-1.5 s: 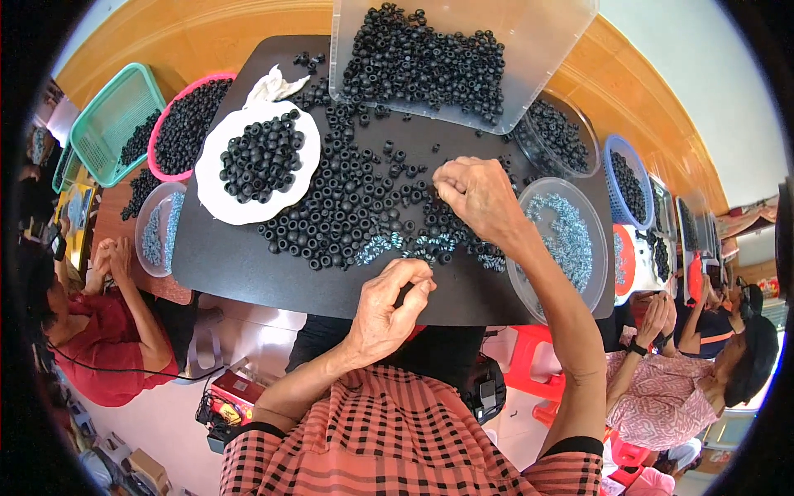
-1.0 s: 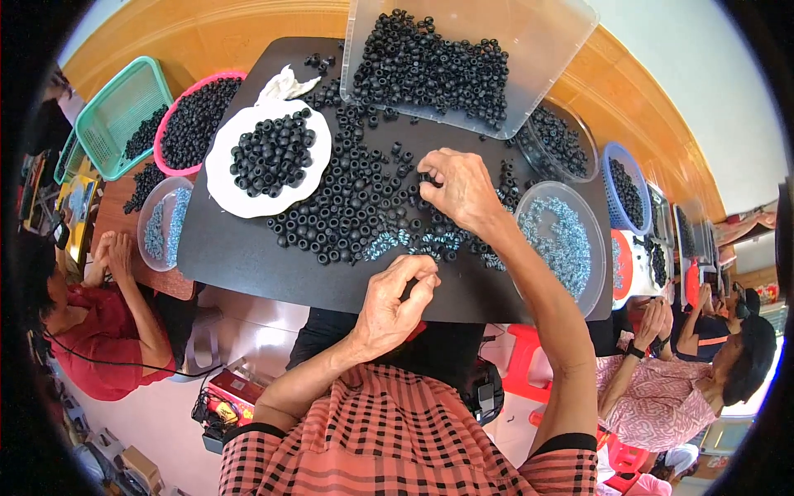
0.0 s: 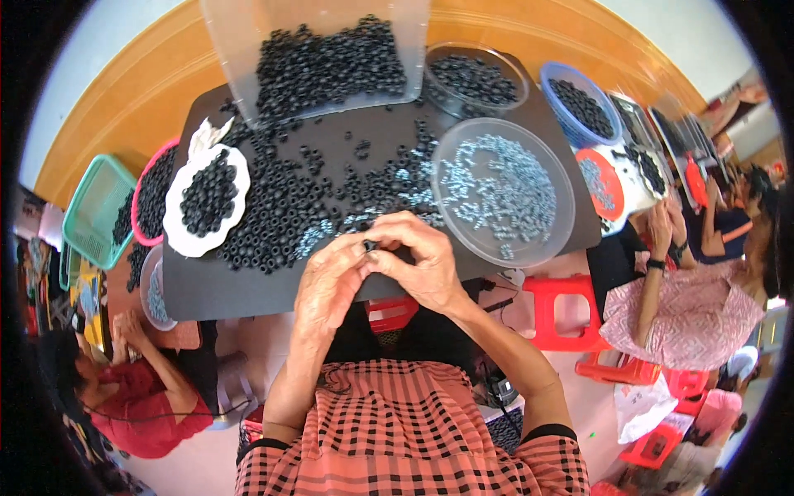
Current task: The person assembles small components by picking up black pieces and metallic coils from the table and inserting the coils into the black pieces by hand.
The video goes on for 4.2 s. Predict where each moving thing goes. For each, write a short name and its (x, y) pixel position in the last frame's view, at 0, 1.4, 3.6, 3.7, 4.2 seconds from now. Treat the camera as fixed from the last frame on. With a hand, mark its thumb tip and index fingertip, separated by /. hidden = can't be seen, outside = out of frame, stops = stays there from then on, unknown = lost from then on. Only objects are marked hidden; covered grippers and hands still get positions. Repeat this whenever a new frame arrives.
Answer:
small bluish metal coil: hidden hidden hidden (402, 228) (380, 243)
left hand: (353, 248)/(366, 238) (362, 252)/(372, 243) stops
right hand: (373, 258)/(370, 238) (493, 198)/(485, 192) (474, 196)/(466, 181) (417, 231)/(408, 221) (379, 255)/(381, 242)

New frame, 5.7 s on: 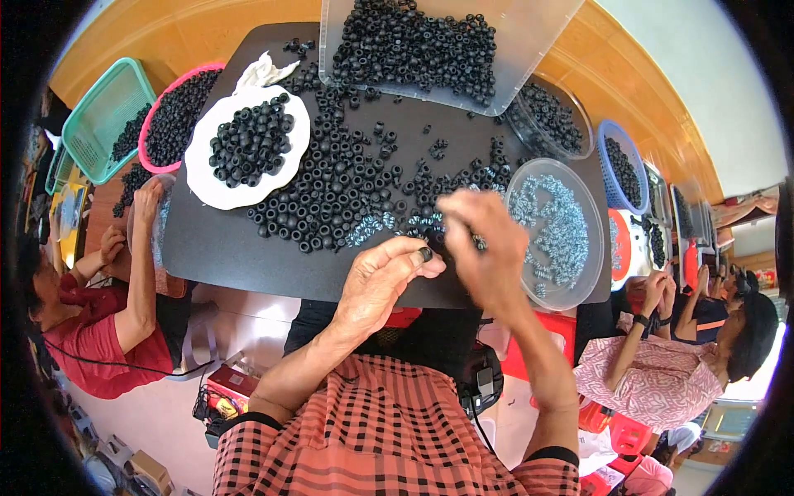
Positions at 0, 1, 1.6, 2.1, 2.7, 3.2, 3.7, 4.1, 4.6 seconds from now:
small black plastic plunger: hidden (440, 223) (443, 256) (439, 262) hidden hidden hidden hidden hidden
right hand: (455, 220)/(447, 203) (444, 230)/(441, 217) (447, 262)/(444, 251) (446, 267)/(445, 255) (441, 267)/(438, 257) (431, 269)/(436, 236) (427, 263)/(431, 232) (441, 261)/(441, 242) (441, 264)/(440, 250)

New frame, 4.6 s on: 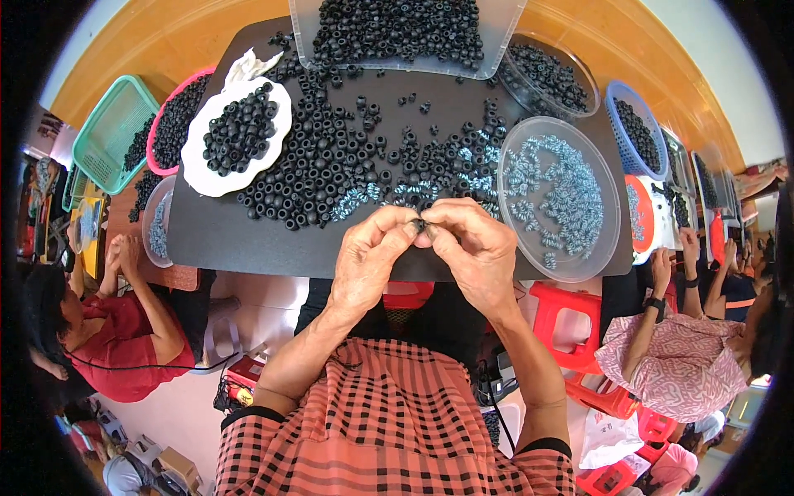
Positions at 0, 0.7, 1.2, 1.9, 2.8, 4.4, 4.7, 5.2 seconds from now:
left hand: (408, 226)/(422, 226) (415, 232)/(425, 227) (406, 225)/(421, 215) (403, 220)/(420, 219) (399, 214)/(413, 212) (398, 208)/(418, 212) (394, 205)/(418, 212) (386, 212)/(410, 213)
right hand: (430, 233)/(426, 218) (432, 232)/(426, 213) (420, 233)/(420, 203) (413, 229)/(415, 202) (414, 225)/(414, 195) (412, 222)/(418, 195) (413, 219)/(415, 194) (406, 229)/(412, 195)

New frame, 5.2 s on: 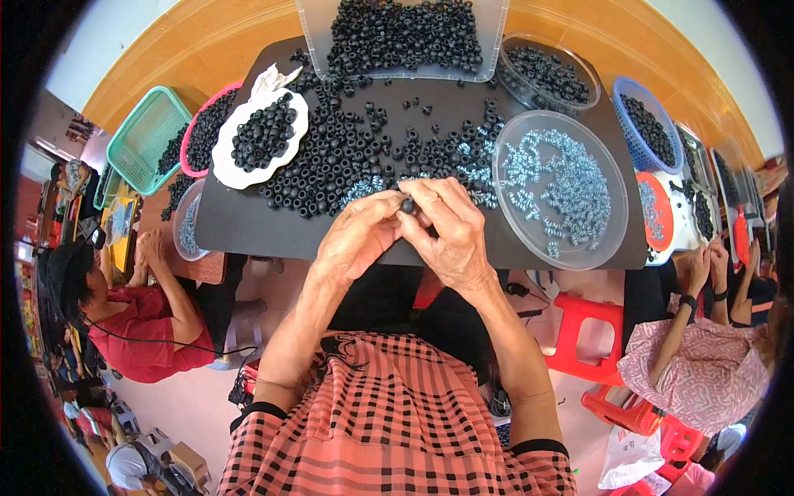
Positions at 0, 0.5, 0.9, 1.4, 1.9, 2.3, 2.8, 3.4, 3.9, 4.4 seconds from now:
black hollow plastic bead: (408, 206) (406, 209) (410, 211) (403, 207) (409, 220) (413, 205) (414, 214) (414, 235) (405, 206) (415, 215)
left hand: (389, 201)/(412, 203) (391, 207)/(410, 204) (394, 210)/(412, 206) (398, 217)/(406, 205) (399, 215)/(415, 216) (403, 210)/(413, 208) (408, 218)/(416, 222) (402, 229)/(421, 237) (385, 204)/(405, 198) (398, 210)/(419, 212)
right hand: (407, 217)/(410, 184) (403, 223)/(404, 188) (412, 221)/(409, 189) (416, 214)/(411, 191) (418, 219)/(415, 208) (423, 203)/(424, 197) (412, 205)/(437, 226) (412, 226)/(434, 240) (410, 220)/(414, 184) (410, 227)/(410, 192)

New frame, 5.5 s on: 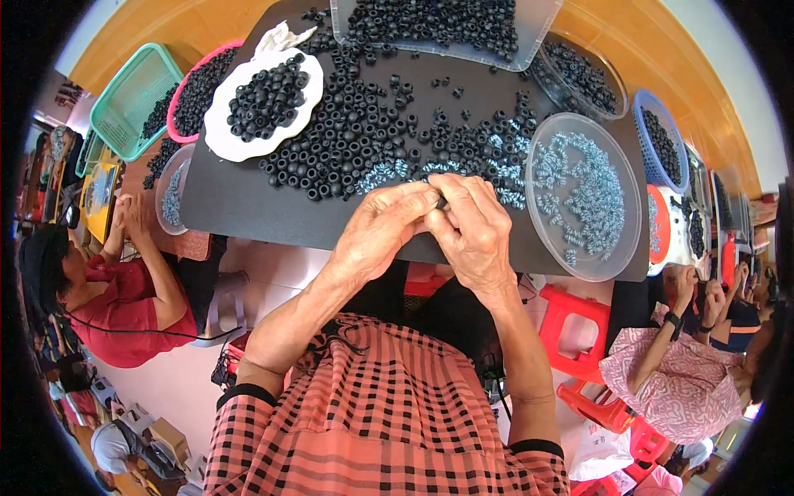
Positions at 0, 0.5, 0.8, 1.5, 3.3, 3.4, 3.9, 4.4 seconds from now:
black hollow plastic bead: (439, 201) (447, 206) (479, 174) hidden hidden hidden hidden hidden
left hand: (423, 192)/(446, 198) (397, 182)/(422, 187) (409, 195)/(424, 205) (429, 214)/(439, 211) (425, 201)/(444, 195) (419, 198)/(440, 192) (425, 201)/(444, 196) (429, 202)/(446, 197)
right hand: (433, 207)/(438, 177) (437, 210)/(444, 193) (465, 181)/(473, 169) (456, 73)/(447, 62) (490, 212)/(491, 191) (558, 186)/(555, 175) (574, 182)/(572, 171) (561, 175)/(551, 165)

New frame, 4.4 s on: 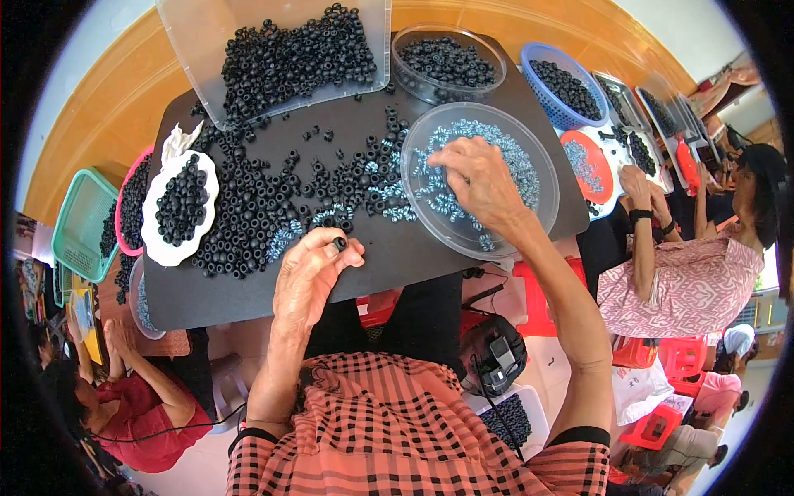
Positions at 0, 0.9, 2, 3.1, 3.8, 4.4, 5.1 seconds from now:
small bluish metal coil: hidden (426, 169) (343, 235) hidden hidden hidden hidden
right hand: (456, 169)/(441, 164) (441, 173)/(432, 167) (353, 235)/(345, 225) (349, 246)/(339, 235) (323, 164)/(323, 152) (339, 237)/(330, 227) (344, 248)/(332, 238)

